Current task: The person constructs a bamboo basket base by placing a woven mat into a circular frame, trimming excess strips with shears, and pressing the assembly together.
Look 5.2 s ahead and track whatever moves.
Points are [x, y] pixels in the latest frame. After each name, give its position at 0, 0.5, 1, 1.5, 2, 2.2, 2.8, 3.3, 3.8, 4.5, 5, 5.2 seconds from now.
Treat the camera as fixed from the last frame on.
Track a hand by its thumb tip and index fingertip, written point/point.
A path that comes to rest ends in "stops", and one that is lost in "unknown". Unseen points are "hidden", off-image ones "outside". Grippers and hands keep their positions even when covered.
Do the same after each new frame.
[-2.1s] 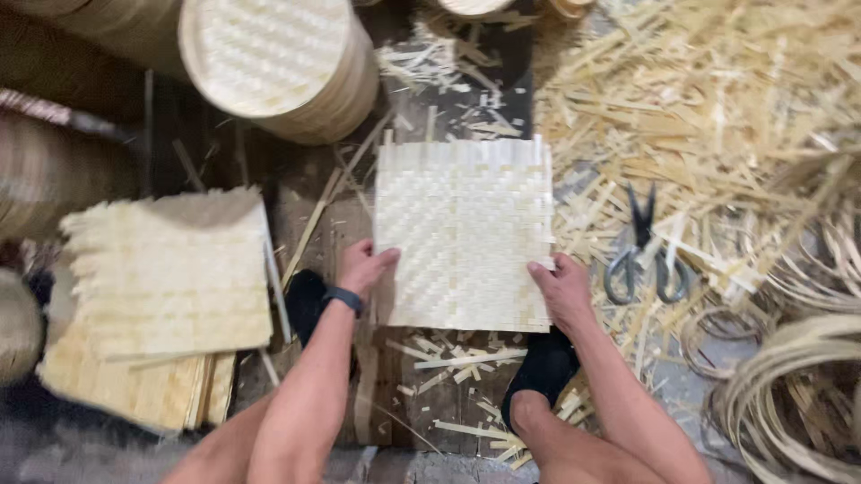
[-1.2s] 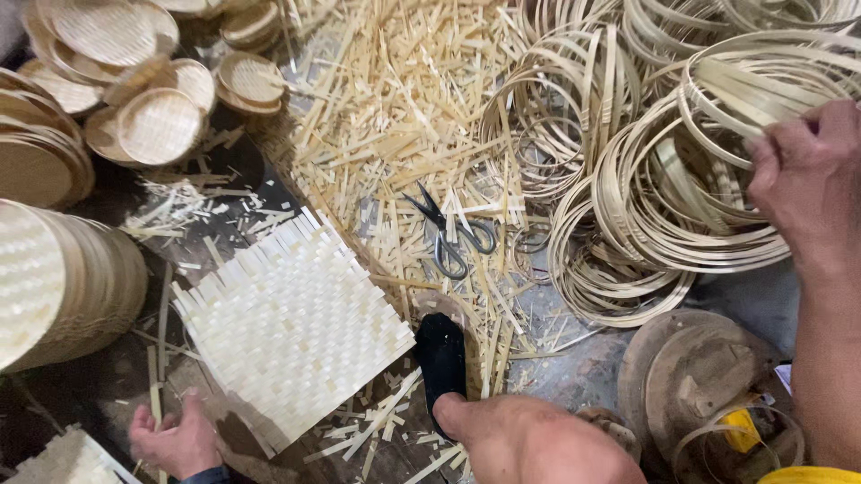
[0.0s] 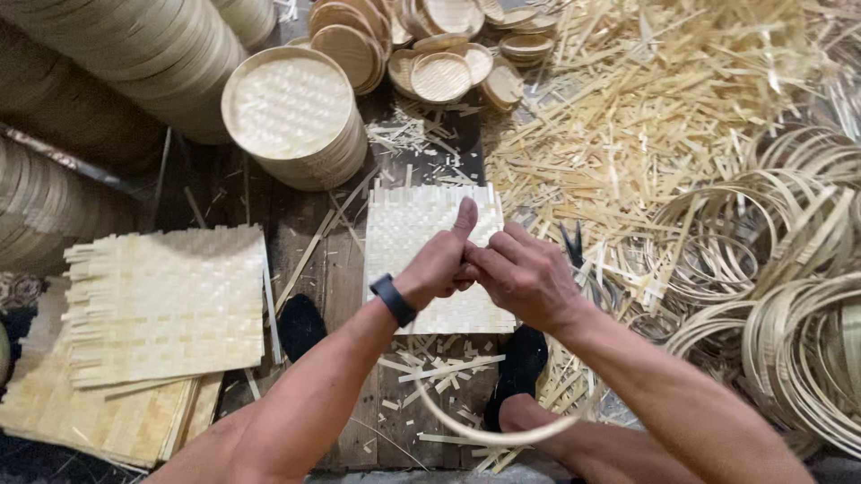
woven bamboo mat: [433, 255] [433, 255] [433, 255] [433, 255] [433, 255] [433, 255] [433, 255] [433, 255] [433, 255] [433, 255] [430, 232] [433, 234]
thin bamboo hoop: [509, 360] [482, 284] [466, 273] [463, 263] [457, 243] [453, 231] [430, 250] [423, 251] [424, 249] [425, 254] [429, 247] [432, 248]
left hand: [461, 205]/[460, 272] [405, 211]/[423, 243] [390, 210]/[386, 236] [375, 217]/[370, 243] [360, 223]/[364, 253] [359, 228]/[367, 256] [361, 245]/[357, 248] [362, 254]/[358, 250] [365, 254]/[357, 252] [369, 253]/[360, 250] [419, 194]/[415, 195] [419, 192]/[416, 191]
right hand: [471, 267]/[474, 256] [547, 202]/[537, 192] [557, 214]/[538, 220] [558, 208]/[566, 248] [559, 215]/[558, 253] [554, 224]/[542, 253] [491, 241]/[495, 233] [482, 248]/[488, 242] [482, 243]/[489, 239] [474, 252]/[484, 239] [396, 314]/[398, 273] [397, 309]/[400, 275]

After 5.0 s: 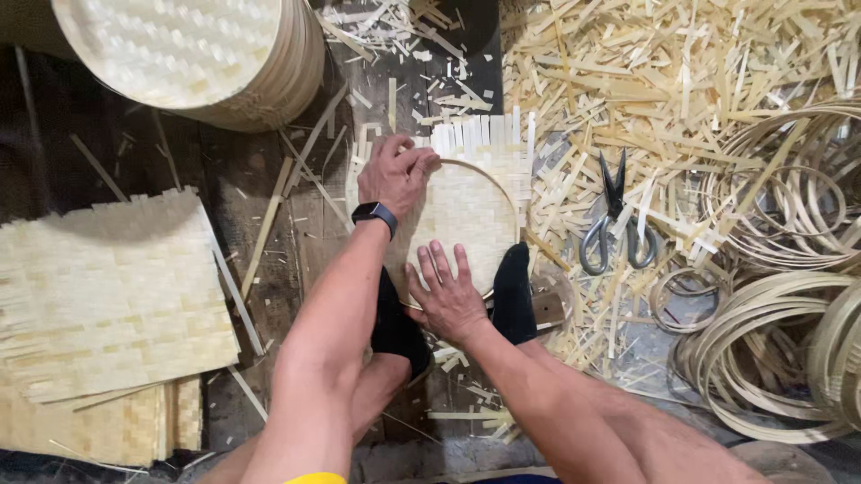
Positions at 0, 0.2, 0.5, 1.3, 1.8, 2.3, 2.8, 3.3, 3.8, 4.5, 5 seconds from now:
woven bamboo mat: [451, 215] [455, 219] [457, 220] [448, 246] [442, 247] [510, 220] [439, 265] [446, 262] [447, 264] [461, 272] [458, 275]
thin bamboo hoop: [449, 231] [454, 234] [454, 236] [448, 251] [442, 249] [506, 240] [438, 270] [447, 266] [447, 270] [461, 277] [459, 279]
large metal shears: [616, 216] [616, 216] [616, 216] [616, 216] [616, 216] [616, 216] [608, 230] [592, 289] [530, 257] [525, 236] [540, 242]
round wooden mold with block base: hidden hidden hidden hidden hidden [509, 252] [438, 270] [448, 265] [448, 269] [461, 275] [459, 279]
left hand: [436, 158]/[429, 155] [435, 158]/[431, 151] [441, 163]/[440, 150] [443, 165]/[429, 179] [398, 178]/[386, 195] [476, 259]/[457, 250] [433, 298]/[402, 255] [481, 295]/[441, 221] [481, 289]/[429, 223] [469, 316]/[470, 232] [463, 314]/[472, 242]
right hand: [409, 311]/[410, 265] [410, 305]/[412, 268] [411, 302]/[410, 271] [480, 162]/[478, 167] [499, 183]/[495, 189] [704, 274]/[705, 284] [592, 271]/[622, 255] [570, 303]/[583, 302] [536, 270]/[552, 265] [533, 249]/[559, 246] [552, 254]/[567, 245]

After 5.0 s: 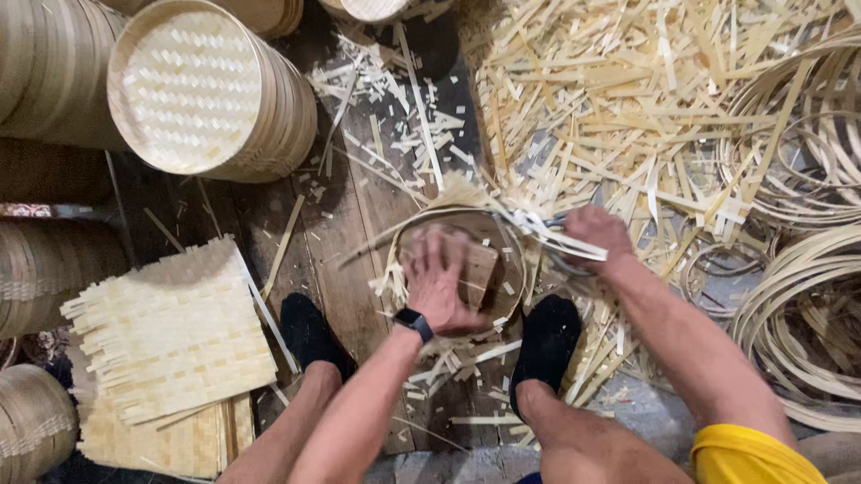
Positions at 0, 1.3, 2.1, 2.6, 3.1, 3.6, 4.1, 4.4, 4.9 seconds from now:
woven bamboo mat: [457, 270] [449, 285] [452, 284] [450, 280] [450, 285] [447, 285] [454, 287] [452, 288] hidden
thin bamboo hoop: [459, 274] [450, 286] [453, 285] [449, 282] [450, 286] stops
large metal shears: [545, 230] [530, 235] [525, 233] [533, 239] [524, 238] [516, 237] [513, 235] [519, 241] [551, 237]
round wooden mold with block base: [459, 274] [450, 285] [453, 284] [449, 281] [450, 286] stops
left hand: [472, 309]/[460, 237] [492, 294]/[415, 246] [479, 329]/[442, 238] [486, 289]/[427, 236] [480, 321]/[468, 252] [491, 314]/[438, 243] [475, 345]/[476, 254] [494, 340]/[454, 254] [472, 336]/[479, 271]
right hand: [562, 241]/[579, 230] [547, 236]/[571, 230] [547, 234]/[565, 231] [552, 232]/[566, 227] [559, 231]/[564, 224] [548, 241]/[556, 225] [544, 240]/[545, 219] [554, 247]/[555, 232] [568, 232]/[576, 232]

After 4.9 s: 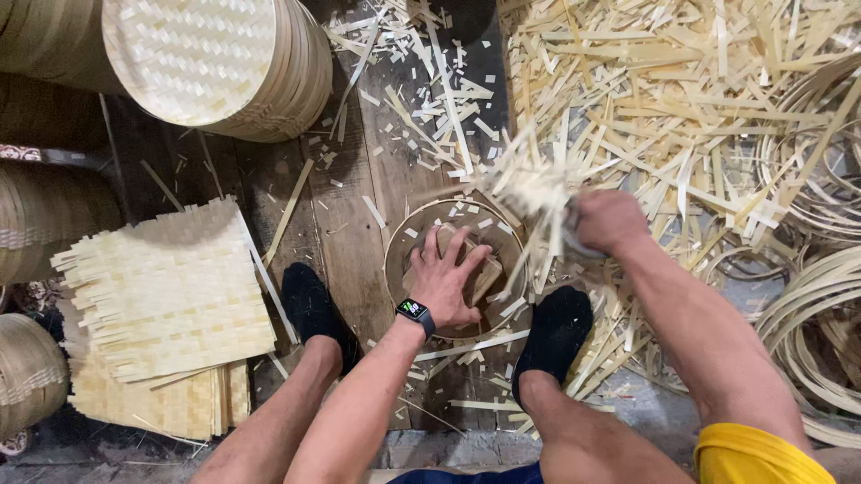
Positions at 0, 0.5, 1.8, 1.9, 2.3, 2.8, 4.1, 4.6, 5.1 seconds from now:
woven bamboo mat: hidden hidden hidden hidden hidden hidden [476, 202] [497, 223] [501, 214]
thin bamboo hoop: [455, 269] [456, 266] [464, 275] [464, 273] [461, 277] [454, 244] [480, 208] [499, 226] [503, 218]
large metal shears: [562, 218] [612, 277] [614, 207] stops
round wooden mold with block base: [455, 269] [456, 266] [464, 279] [462, 276] [460, 280] [453, 244] [488, 226] [511, 251] [516, 248]
left hand: [473, 316]/[486, 250] [476, 307]/[488, 243] [466, 196]/[460, 192] [423, 206]/[416, 205] [407, 246]/[402, 243] [413, 287]/[415, 285] [432, 263]/[415, 237] [460, 280]/[449, 233] [456, 258]/[456, 221]
right hand: [581, 214]/[589, 214] [608, 282]/[630, 285] [527, 255]/[531, 260] [525, 261]/[532, 261] [526, 263]/[530, 265] [520, 260]/[519, 265] [496, 243]/[516, 204] [529, 255]/[505, 228] [530, 273]/[513, 238]

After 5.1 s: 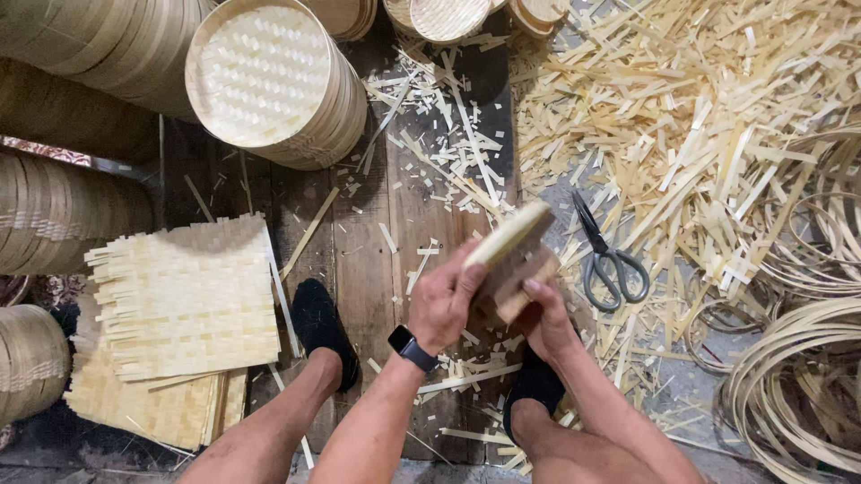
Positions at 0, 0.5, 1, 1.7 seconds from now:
woven bamboo mat: [506, 238] [374, 252] [443, 258] [482, 217]
thin bamboo hoop: [507, 242] [374, 252] [443, 258] [482, 217]
round wooden mold with block base: [517, 269] [499, 277] [493, 281] [483, 287]
left hand: [468, 267]/[468, 241] [288, 216]/[305, 221] [390, 200]/[391, 209] [433, 279]/[452, 264]
right hand: [528, 290]/[513, 265] [545, 293]/[523, 281] [519, 321]/[518, 317] [516, 322]/[520, 324]

